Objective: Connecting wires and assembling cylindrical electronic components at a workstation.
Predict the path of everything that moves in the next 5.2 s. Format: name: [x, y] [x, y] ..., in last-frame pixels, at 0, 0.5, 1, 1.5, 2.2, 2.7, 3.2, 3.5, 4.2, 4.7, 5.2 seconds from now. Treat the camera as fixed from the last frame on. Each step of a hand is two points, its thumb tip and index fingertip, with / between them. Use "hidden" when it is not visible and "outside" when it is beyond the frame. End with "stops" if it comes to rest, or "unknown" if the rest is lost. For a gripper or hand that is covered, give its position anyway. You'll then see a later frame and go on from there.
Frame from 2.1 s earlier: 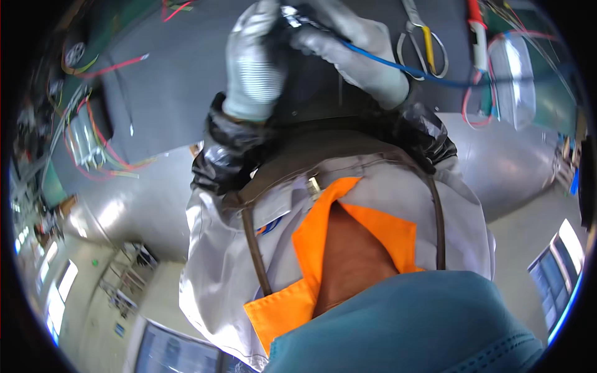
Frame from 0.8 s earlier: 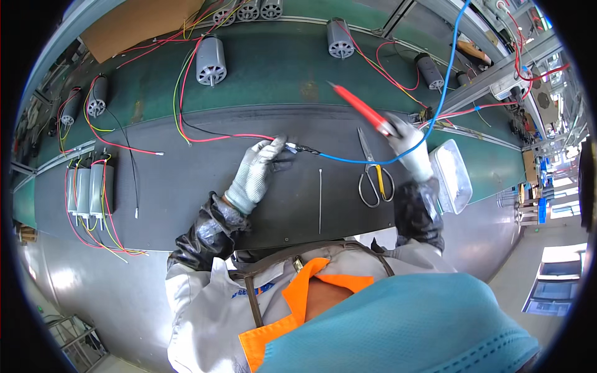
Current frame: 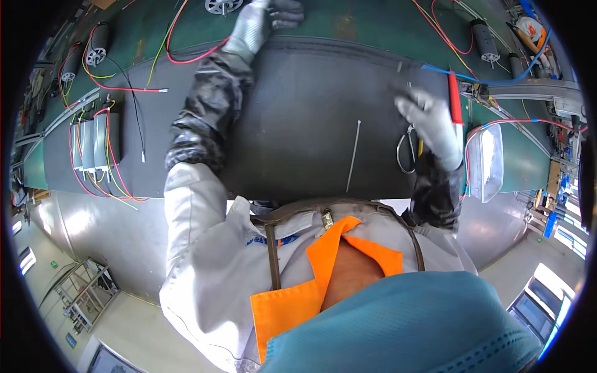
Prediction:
gray cylindrical motor with wires: [391, 0] [363, 51] [309, 155] [297, 167] [297, 182] [295, 190] [293, 188] [297, 185] [306, 185] [314, 185] [300, 183]
white zip tie: [354, 156] [354, 156] [354, 156] [354, 156] [354, 156] [303, 197] [287, 151] [315, 139] [329, 144] [328, 135] [328, 139]
left hand: outside/[296, 6] [307, 27]/[309, 21] [303, 106]/[307, 68] [281, 101]/[267, 122] [288, 127]/[267, 133] [284, 128]/[271, 135] [279, 139]/[277, 145] [292, 134]/[290, 132] [313, 134]/[317, 124] [311, 147]/[313, 133] [298, 154]/[303, 144]
right hand: [398, 95]/[398, 83] outside [336, 140]/[315, 115] [229, 277]/[221, 270] [387, 123]/[380, 114] [347, 195]/[325, 188] [319, 167]/[305, 152] [324, 131]/[318, 115] [330, 130]/[320, 116] [362, 101]/[361, 102] [337, 129]/[325, 133]

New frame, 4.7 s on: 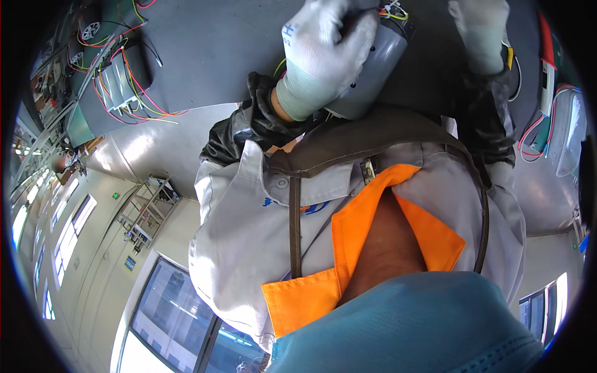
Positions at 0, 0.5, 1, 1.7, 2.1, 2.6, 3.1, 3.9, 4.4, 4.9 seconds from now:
blue test cable with alligator clip: hidden hidden hidden hidden hidden hidden hidden [451, 67] [479, 64] [458, 18]
scissors with yellow handle: [510, 56] [510, 56] [512, 78] [511, 104] [441, 58] [498, 41] [497, 65] stops
gray cylindrical motor with wires: [370, 67] [351, 65] [365, 70] [368, 67] [362, 73] [362, 69] hidden hidden hidden hidden
left hand: [366, 16]/outside [349, 28]/[356, 15] [370, 45]/[364, 17] outside outside [293, 78]/[284, 20] outside [321, 21]/[336, 14] [387, 0]/outside outside
right hand: outside outside outside [503, 122]/[513, 93] [441, 78]/[447, 25] [449, 71]/[458, 47] outside [412, 56]/[403, 38] [446, 19]/outside [469, 25]/outside

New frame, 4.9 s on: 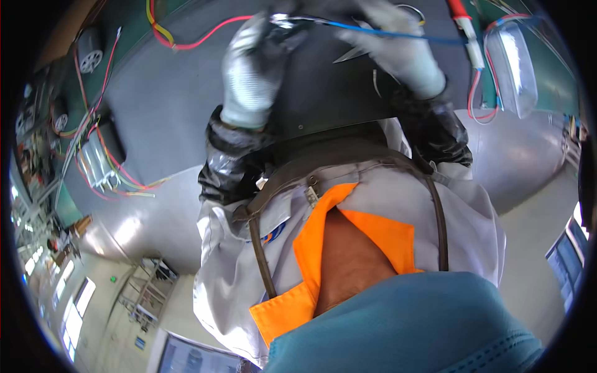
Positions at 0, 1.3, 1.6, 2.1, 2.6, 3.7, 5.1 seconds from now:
blue test cable with alligator clip: [338, 25] [314, 10] [355, 39] [392, 21] [429, 6] stops
red and white test probe: [462, 19] outside [471, 15] stops
scissors with yellow handle: [373, 42] [373, 42] [373, 42] [378, 42] hidden [443, 30] [443, 30]
gray cylindrical motor with wires: hidden hidden hidden hidden hidden [306, 67] [276, 74]
left hand: [232, 25]/[257, 13] [241, 12]/[266, 4] [264, 17]/outside outside outside [304, 43]/[284, 18] [229, 34]/[222, 62]
right hand: [356, 26]/outside [454, 26]/[462, 4] [362, 55]/[346, 26] [380, 59]/[355, 20] outside [314, 125]/[294, 87] [520, 79]/[516, 70]

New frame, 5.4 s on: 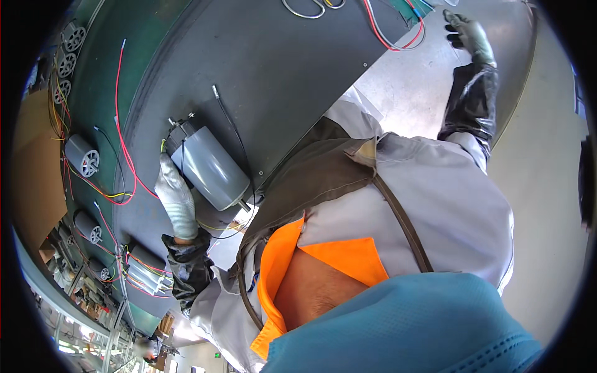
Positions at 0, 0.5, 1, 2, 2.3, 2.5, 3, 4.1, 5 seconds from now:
scissors with yellow handle: [315, 6] [315, 6] [315, 6] [315, 6] [315, 6] [315, 6] [315, 6] [315, 6] [353, 73]
gray cylindrical motor with wires: [207, 166] [222, 169] [219, 194] [245, 175] [247, 171] [248, 172] [257, 168] [258, 161] [255, 168]
white zip tie: hidden [404, 4] [208, 162] [214, 124] [214, 116] [216, 114] [233, 108] [233, 130] [228, 119]
left hand: [163, 158]/[177, 172] [198, 155]/[199, 163] [191, 180]/[202, 174] [209, 143]/[204, 132] [213, 140]/[208, 129] [213, 139]/[210, 129] [218, 129]/[201, 115] [234, 148]/[226, 131] [204, 125]/[196, 104]
right hand: [448, 12]/[444, 15] [439, 28]/[423, 20] [233, 155]/[213, 157] [205, 135]/[189, 116] [209, 116]/[193, 92] [206, 118]/[191, 101] [222, 106]/[217, 102] [208, 114]/[214, 122] [387, 84]/[368, 52]

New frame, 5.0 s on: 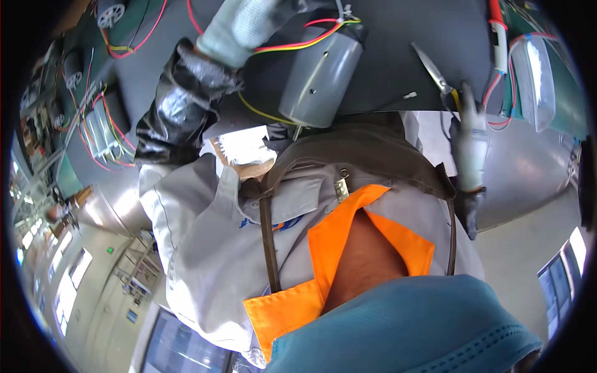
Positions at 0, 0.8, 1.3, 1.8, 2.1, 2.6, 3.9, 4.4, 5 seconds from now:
blue test cable with alligator clip: outside outside outside outside [423, 1] [419, 47] [409, 54] [372, 15] [353, 44]
red and white test probe: [497, 23] [497, 23] [497, 23] [497, 23] [497, 23] [497, 23] [497, 23] [497, 23] outside
scissors with yellow handle: [447, 90] [432, 34] [456, 23] stops
gray cylindrical motor with wires: [322, 75] [305, 80] outside hidden hidden hidden hidden hidden hidden
white zip tie: [340, 17] [324, 29] hidden hidden hidden hidden hidden hidden hidden
left hand: outside [211, 64]/[252, 65] outside [212, 42]/[235, 25] [263, 116]/[277, 112] outside outside outside [288, 14]/[311, 8]
right hand: [458, 123]/[469, 89] [430, 48]/[433, 27] outside [456, 20]/[449, 7] [409, 25]/[401, 17] [374, 19]/outside [373, 22]/outside [424, 27]/outside outside

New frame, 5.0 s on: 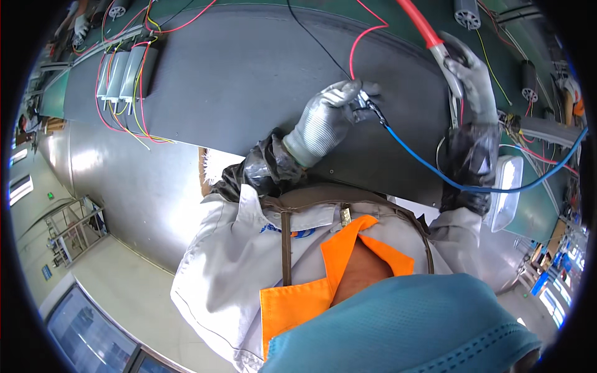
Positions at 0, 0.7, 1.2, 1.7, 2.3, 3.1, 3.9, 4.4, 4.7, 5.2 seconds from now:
blue test cable with alligator clip: [392, 132] [394, 129] [435, 161] [510, 75] stops
red and white test probe: [432, 40] [458, 70] [483, 134] stops
gray cylindrical motor with wires: [466, 12] [466, 12] [466, 12] hidden hidden [374, 112] [372, 142] [386, 155] [390, 161] [382, 167]
white zip tie: hidden hidden hidden hidden hidden hidden hidden hidden [459, 164] [374, 138]
left hand: [348, 81]/[365, 84] [348, 81]/[364, 79] [357, 66]/[373, 76] outside [400, 6]/outside [371, 75]/[356, 100] [343, 87]/[333, 86] [361, 97]/[337, 98] [369, 113]/[350, 105] [378, 117]/[358, 136]
right hand: [445, 62]/[443, 37] [471, 88]/[472, 69] [401, 163]/[393, 137] [445, 71]/[454, 56] [430, 34]/[450, 20] [336, 216]/[328, 209] [509, 165]/[514, 165] [521, 187]/[524, 183] [491, 167]/[489, 158] [395, 147]/[399, 139]

